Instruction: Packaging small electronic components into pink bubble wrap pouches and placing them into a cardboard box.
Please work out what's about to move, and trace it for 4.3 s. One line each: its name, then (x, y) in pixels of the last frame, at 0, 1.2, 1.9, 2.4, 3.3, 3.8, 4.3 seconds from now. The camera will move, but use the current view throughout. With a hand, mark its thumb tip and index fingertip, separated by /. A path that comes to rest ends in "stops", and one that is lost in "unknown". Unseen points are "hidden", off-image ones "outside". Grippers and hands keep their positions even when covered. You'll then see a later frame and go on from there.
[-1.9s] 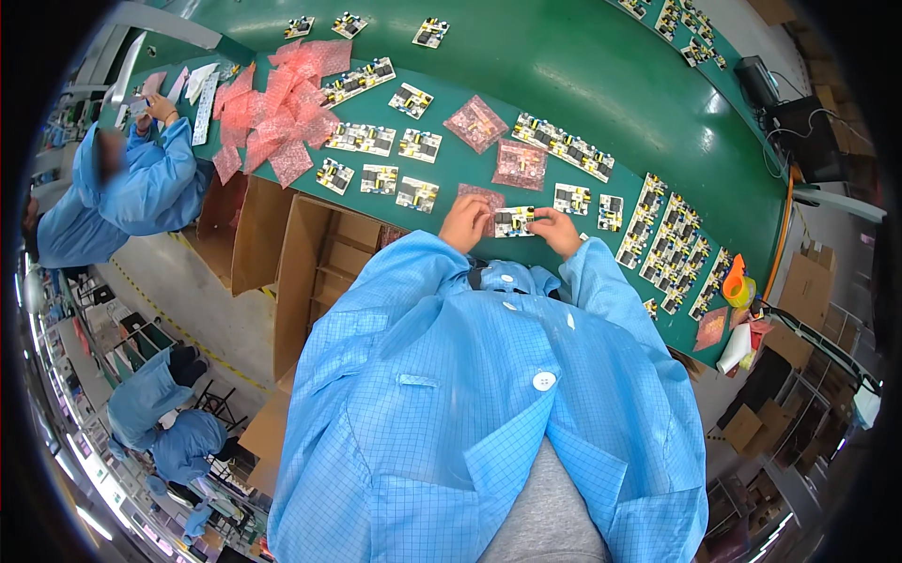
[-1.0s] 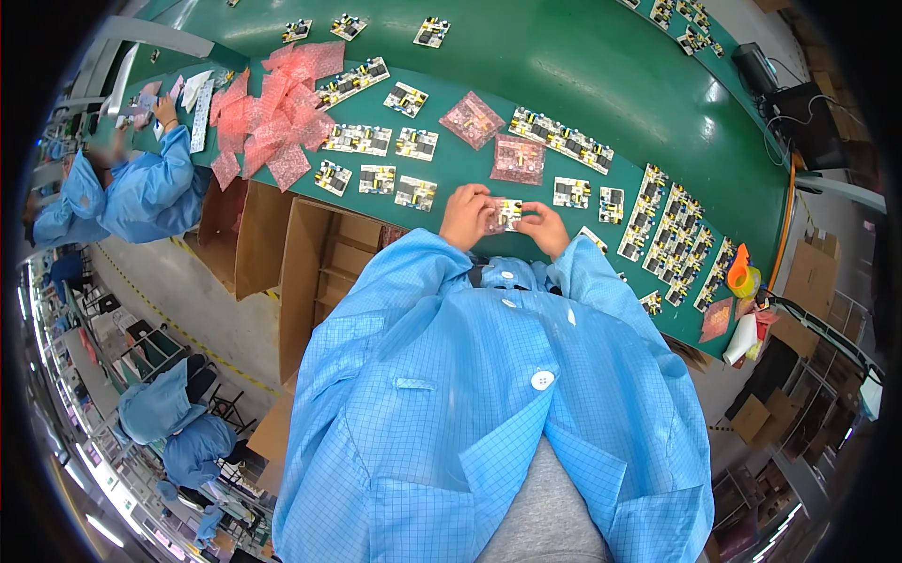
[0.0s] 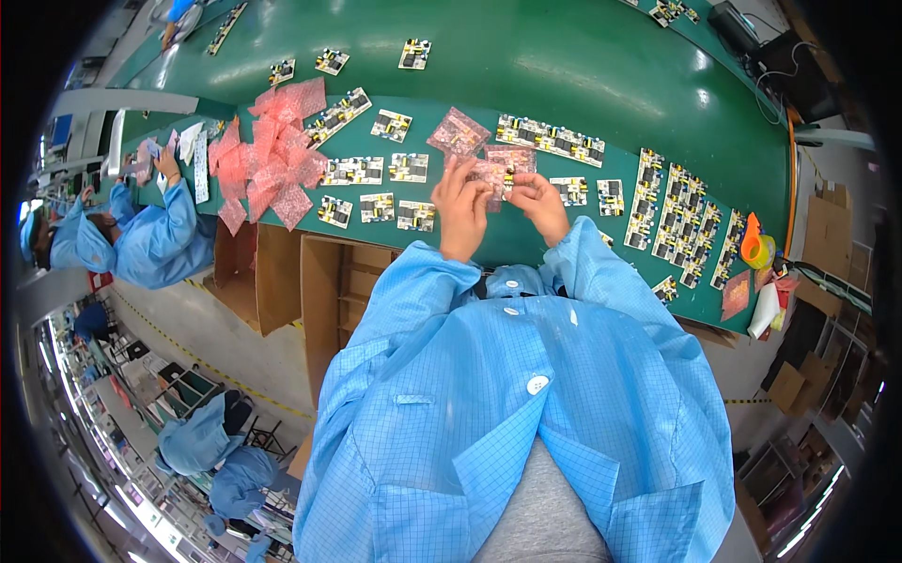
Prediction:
small circuit board: (496, 179) (488, 201) (482, 209) (472, 213) (472, 219) stops
pink bubble wrap pouch: (479, 180) (473, 200) (463, 211) (454, 216) (452, 227) stops
left hand: (486, 193)/(487, 190) (483, 215)/(488, 196) (469, 201)/(486, 191) (478, 214)/(465, 183) (462, 214)/(472, 197) (483, 234)/(475, 201) (479, 222)/(478, 202)
right hand: (508, 196)/(513, 181) (517, 208)/(506, 192) (512, 213)/(500, 197) (505, 213)/(494, 198) (505, 227)/(496, 205) (503, 231)/(495, 214) (502, 231)/(491, 212)

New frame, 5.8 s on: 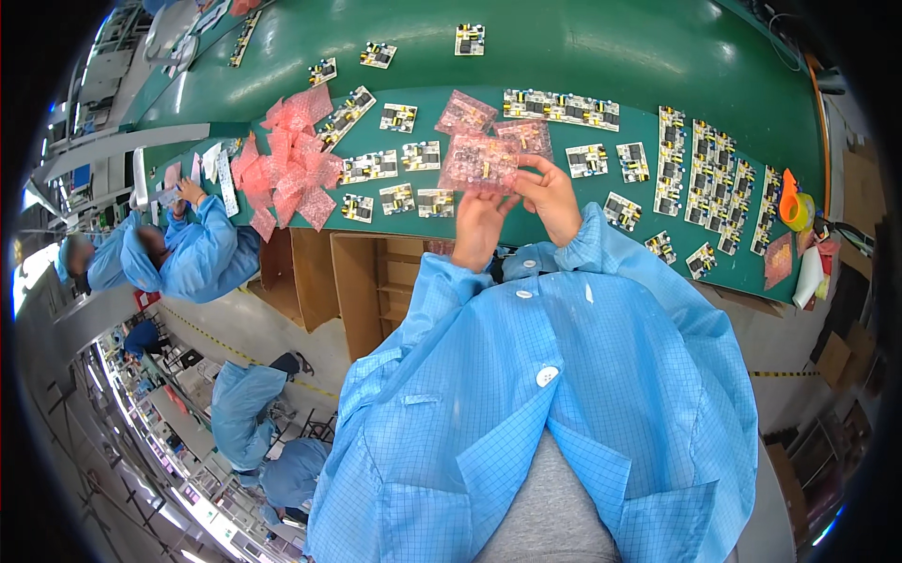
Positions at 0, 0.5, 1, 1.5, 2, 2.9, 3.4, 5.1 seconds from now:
small circuit board: (488, 166) (499, 162) (510, 163) (465, 117) hidden hidden hidden hidden
pink bubble wrap pouch: (478, 165) (499, 137) (516, 140) (495, 91) (493, 119) (480, 180) (445, 139) (445, 139)
pink pouch with circuit board: (524, 139) (524, 139) (524, 139) (524, 139) (532, 142) (516, 185) (479, 147) (479, 147)
small circuit board: (469, 39) (469, 39) (469, 39) (469, 39) (469, 39) (469, 39) (503, 27) (544, 212)
pink bubble wrap pouch: hidden hidden hidden hidden hidden (330, 166) (328, 157) (501, 195)
left hand: (478, 187)/(492, 172) (478, 168)/(513, 156) (508, 162)/(532, 161) (462, 146)/(473, 117) (479, 155)/(460, 131) (515, 174)/(483, 162) (372, 156)/(356, 158) (521, 223)/(515, 198)
right hand: (512, 179)/(513, 160) (498, 183)/(510, 153) (513, 176)/(523, 156) (524, 177)/(535, 182) (516, 157)/(529, 167) (537, 183)/(558, 172) (526, 53)/(552, 39) (551, 204)/(564, 187)

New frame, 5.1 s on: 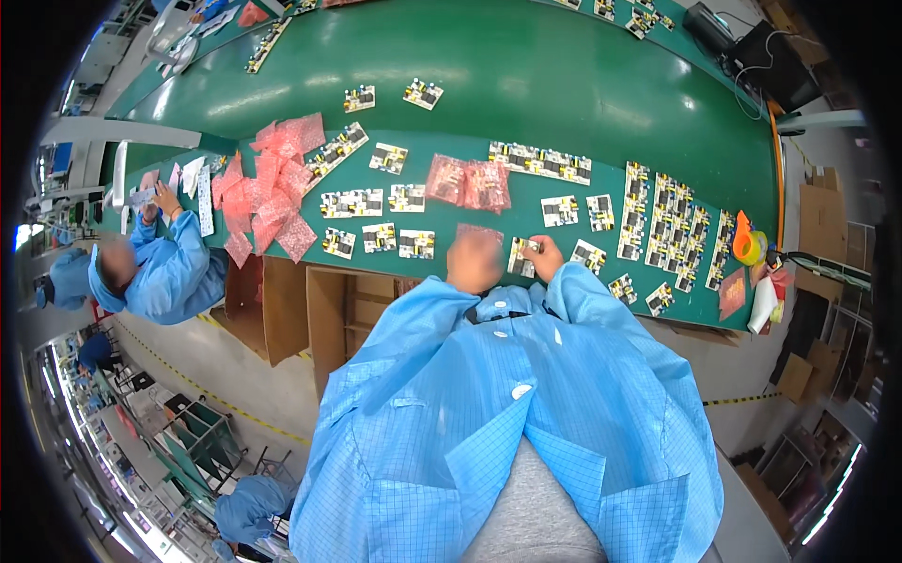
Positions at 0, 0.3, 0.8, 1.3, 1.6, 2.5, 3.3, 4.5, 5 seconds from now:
small circuit board: (523, 258) (524, 270) (520, 254) (525, 242) (513, 240) (500, 239) (482, 217) hidden hidden
pink bubble wrap pouch: (479, 242) (472, 252) (474, 253) (473, 243) (476, 243) (484, 241) (472, 232) (446, 183) (446, 183)
small circuit board: (423, 94) (423, 94) (423, 94) (423, 94) (423, 94) hidden hidden (476, 102) (481, 213)
pink bubble wrap pouch: hidden hidden hidden hidden hidden hidden hidden (300, 179) (466, 249)
left hand: (496, 268)/(491, 245) (480, 264)/(482, 250) (470, 249)/(465, 243) (491, 252)/(486, 243) (487, 251)/(486, 245) (489, 252)/(486, 247) (453, 222)/(433, 212) (312, 190)/(297, 182) (450, 275)/(456, 259)
right hand: (522, 252)/(534, 237) (534, 265)/(536, 256) (534, 261)/(532, 249) (538, 257)/(538, 247) (528, 254)/(529, 240) (510, 252)/(510, 244) (497, 241)/(492, 230) (488, 106)/(497, 82) (504, 256)/(511, 228)

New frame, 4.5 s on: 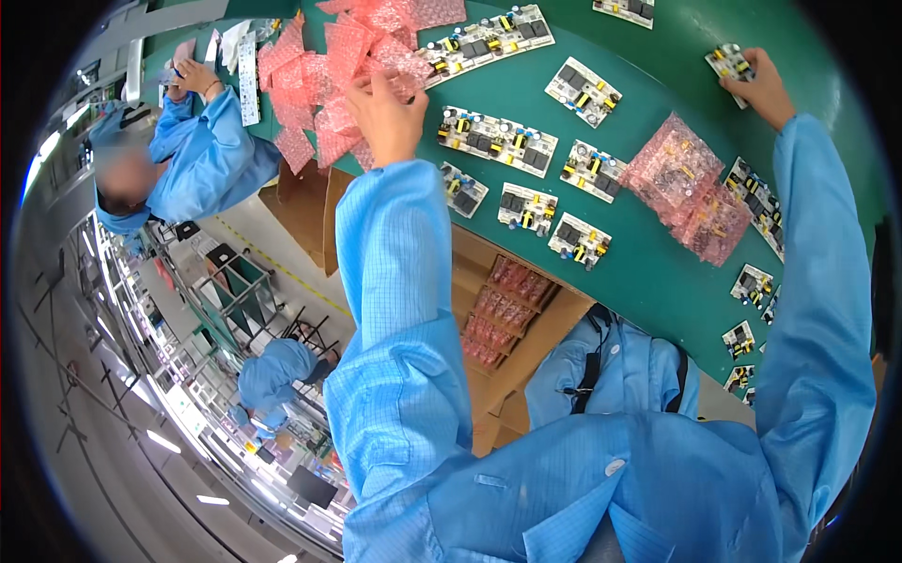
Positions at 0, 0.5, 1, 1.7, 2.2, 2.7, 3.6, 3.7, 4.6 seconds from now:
small circuit board: (731, 70) (706, 309) (701, 327) (710, 327) (702, 312) (693, 303) (682, 311) (681, 317) (705, 354)
pink bubble wrap pouch: (397, 68) (640, 281) (652, 280) (649, 271) (649, 274) (640, 257) (661, 283) (663, 290) (684, 311)
left hand: (417, 89)/(391, 72) (605, 304)/(625, 295) (635, 300)/(653, 286) (639, 291)/(646, 290) (655, 286)/(656, 281) (652, 284)/(652, 279) (662, 298)/(664, 293) (668, 301)/(671, 296) (688, 336)/(692, 333)
right hand: (728, 74)/(746, 49) (679, 317)/(701, 279) (696, 313)/(696, 305) (703, 332)/(711, 312) (694, 316)/(706, 295) (689, 306)/(701, 286) (684, 307)/(689, 285) (681, 309)/(687, 286) (689, 337)/(698, 309)

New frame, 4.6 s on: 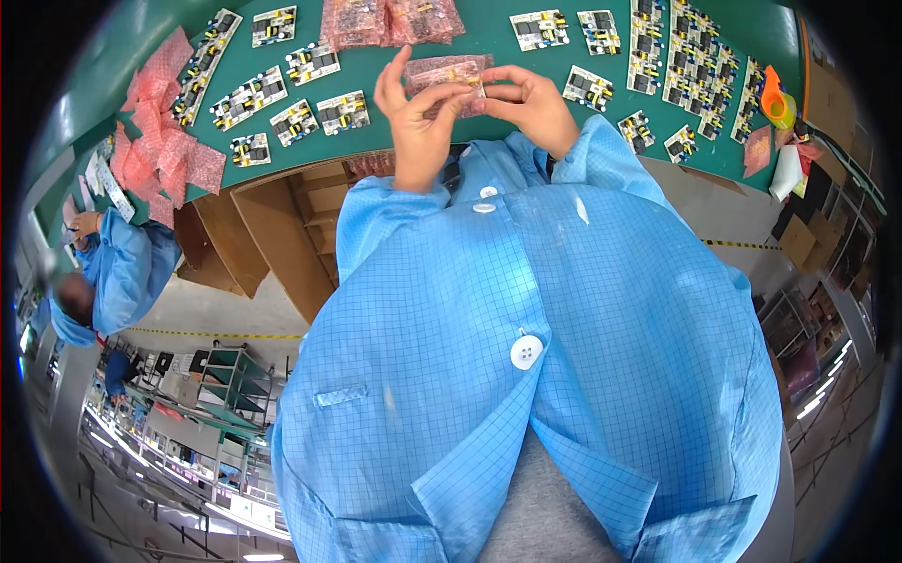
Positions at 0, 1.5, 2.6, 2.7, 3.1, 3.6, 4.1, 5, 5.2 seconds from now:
pink pouch with circuit board: hidden (386, 23) (526, 135) (506, 158) (482, 222) (497, 262) (532, 257) (553, 322) (548, 348)
pink pouch with circuit board: (424, 18) (435, 14) (592, 113) (592, 125) (618, 150) (590, 264) (607, 262) (600, 331) (584, 346)
pink bubble wrap pouch: (354, 21) (374, 2) (438, 177) (407, 201) (370, 225) (402, 257) (426, 264) (475, 347) (492, 370)
pink bubble wrap pouch: (445, 84) (442, 1) hidden hidden hidden hidden hidden hidden hidden
left hand: (468, 99)/(467, 93) (408, 23)/(387, 14) (488, 229)/(479, 91) (476, 241)/(457, 102) (460, 276)/(480, 165) (522, 250)/(499, 187) (467, 329)/(509, 181) (523, 374)/(512, 278) (529, 394)/(526, 321)
right hand: (481, 103)/(476, 78) (420, 17)/(431, 8) (610, 156)/(556, 98) (621, 170)/(555, 99) (605, 247)/(587, 110) (573, 337)/(599, 207) (584, 287)/(586, 188) (580, 349)/(567, 260) (571, 365)/(552, 294)

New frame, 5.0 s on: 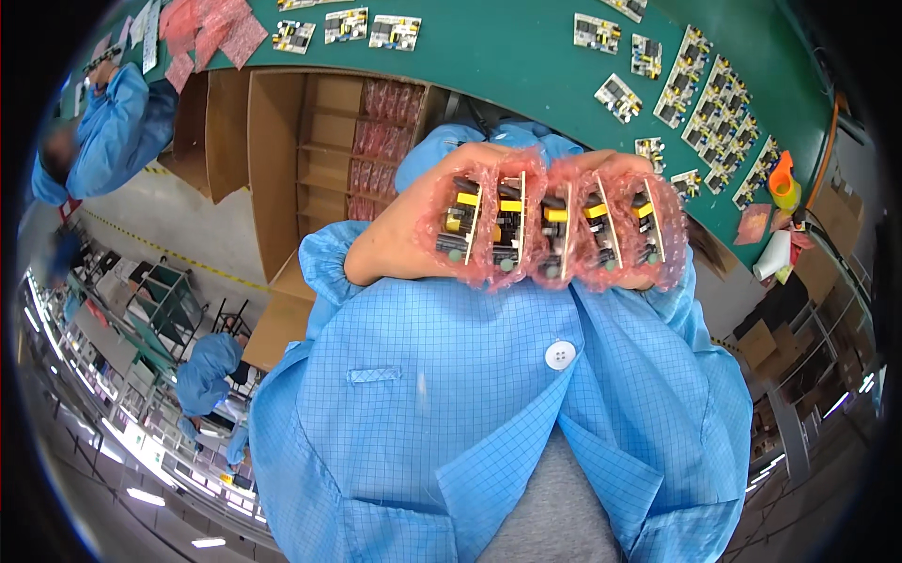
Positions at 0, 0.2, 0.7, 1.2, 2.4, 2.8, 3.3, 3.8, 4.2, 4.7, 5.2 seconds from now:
pink pouch with circuit board: (555, 228) (531, 281) (492, 323) (366, 295) (342, 112) (333, 101) (322, 88) (293, 78) hidden hidden hidden
pink pouch with circuit board: (620, 225) (580, 273) (529, 310) (397, 275) hidden hidden hidden hidden hidden hidden hidden
pink bubble wrap pouch: (458, 222) (457, 283) (439, 328) (329, 307) hidden hidden hidden hidden hidden hidden hidden
pink bubble wrap pouch: (242, 39) (242, 39) (242, 39) (242, 39) (242, 39) (242, 39) (242, 39) (242, 39) (237, 27) (500, 26) (483, 24)
left hand: (499, 291)/(524, 164) (491, 339)/(515, 238) (472, 368)/(461, 289) (372, 337)/(340, 264) (331, 109)/(321, 100) (355, 114)/(330, 102) (340, 102)/(323, 95) (260, 50)/(246, 39) (242, 28)/(238, 27) (509, 60)/(514, 27) (486, 35)/(473, 7)
right hand: (573, 282)/(585, 168) (548, 319)/(550, 222) (515, 357)/(502, 284) (398, 325)/(372, 253) (346, 113)/(352, 107) (472, 40)/(465, 32) (473, 36)/(467, 29) (469, 47)/(461, 40) (449, 58)/(445, 49) outside outside

